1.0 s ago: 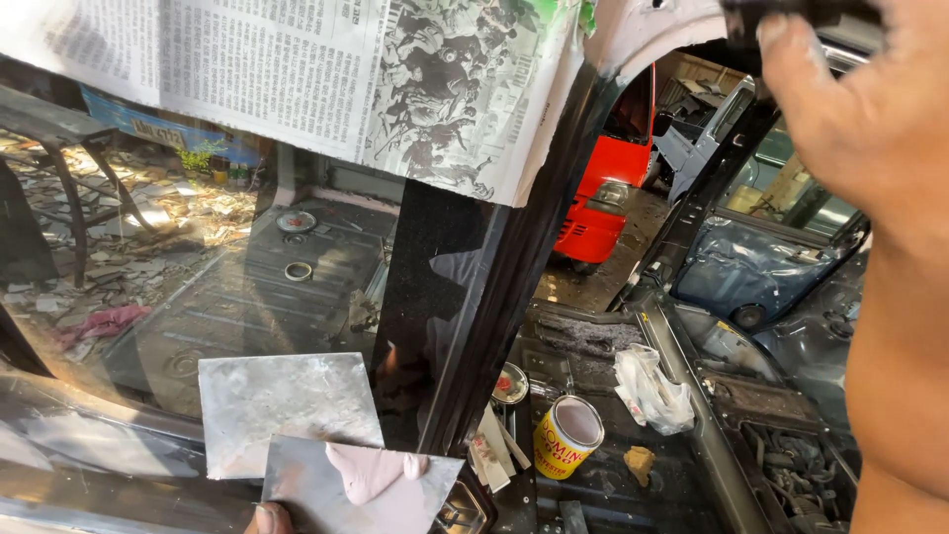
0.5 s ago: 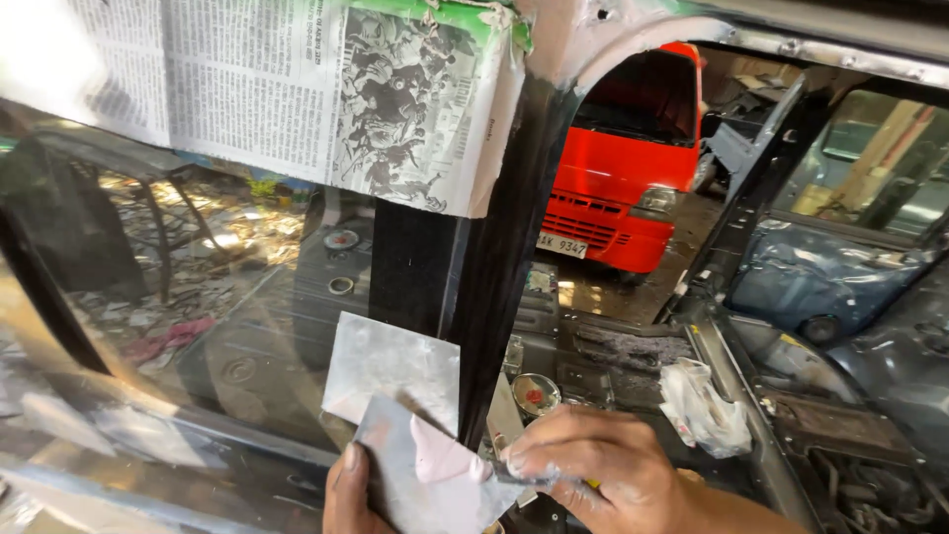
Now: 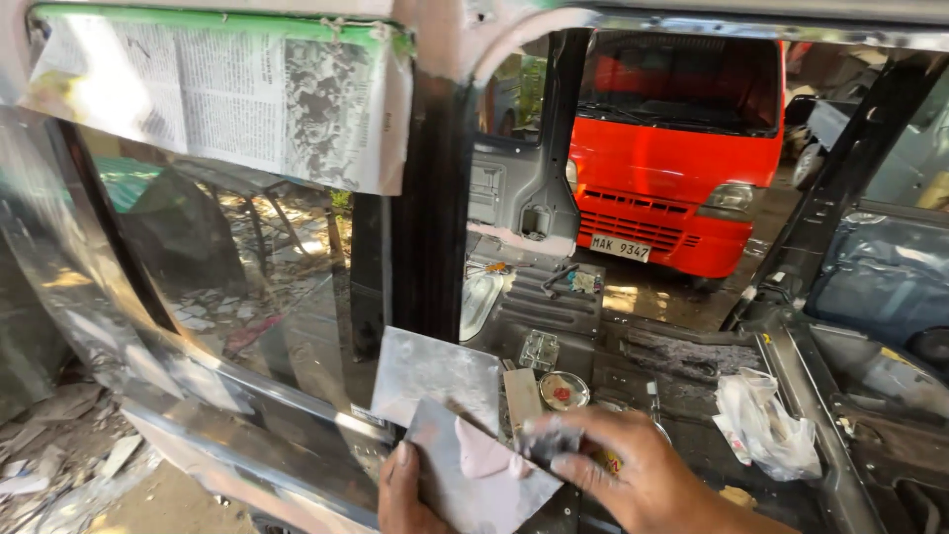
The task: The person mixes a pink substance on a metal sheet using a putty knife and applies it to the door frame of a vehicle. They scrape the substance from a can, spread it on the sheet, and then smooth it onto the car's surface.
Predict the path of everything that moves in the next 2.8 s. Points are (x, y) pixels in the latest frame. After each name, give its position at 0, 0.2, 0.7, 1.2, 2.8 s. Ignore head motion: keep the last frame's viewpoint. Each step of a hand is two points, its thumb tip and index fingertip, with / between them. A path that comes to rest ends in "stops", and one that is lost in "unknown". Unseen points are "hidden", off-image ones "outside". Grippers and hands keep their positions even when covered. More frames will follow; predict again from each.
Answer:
metal mixing sheets with pink putty: (460, 438) (501, 475) outside (351, 495) (197, 378)
small dark putty knife: (549, 441) (612, 479) outside (609, 515) hidden
left hand: (402, 452)/(422, 442) (468, 512)/(452, 502) outside (360, 533)/outside (131, 412)/(188, 413)
right hand: (550, 462)/(531, 426) (621, 509)/(591, 463) outside (700, 477)/(667, 504) (499, 6)/(501, 17)

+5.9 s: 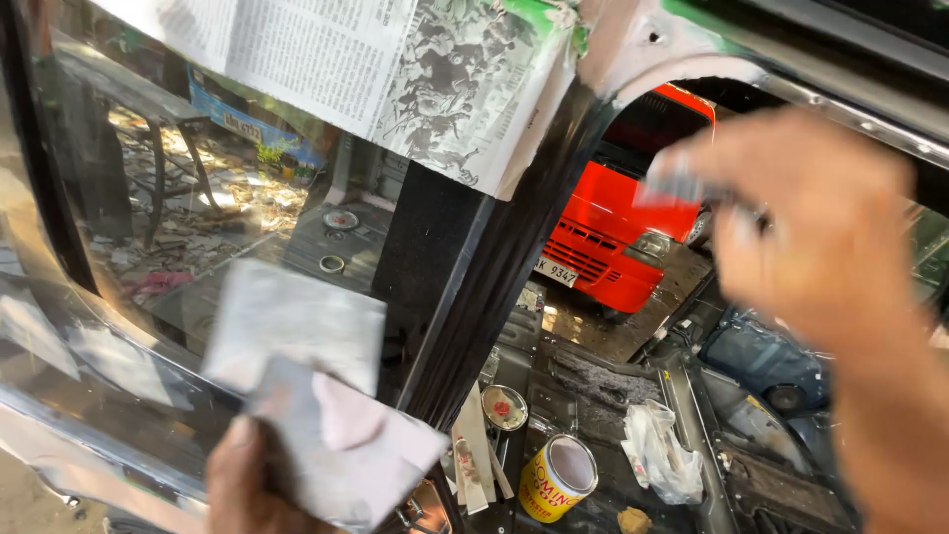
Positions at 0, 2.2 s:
metal mixing sheets with pink putty: (326, 408) (357, 453)
left hand: (245, 436)/(270, 410) (294, 497)/(310, 473)
right hand: (730, 198)/(662, 177) (616, 88)/(590, 1)

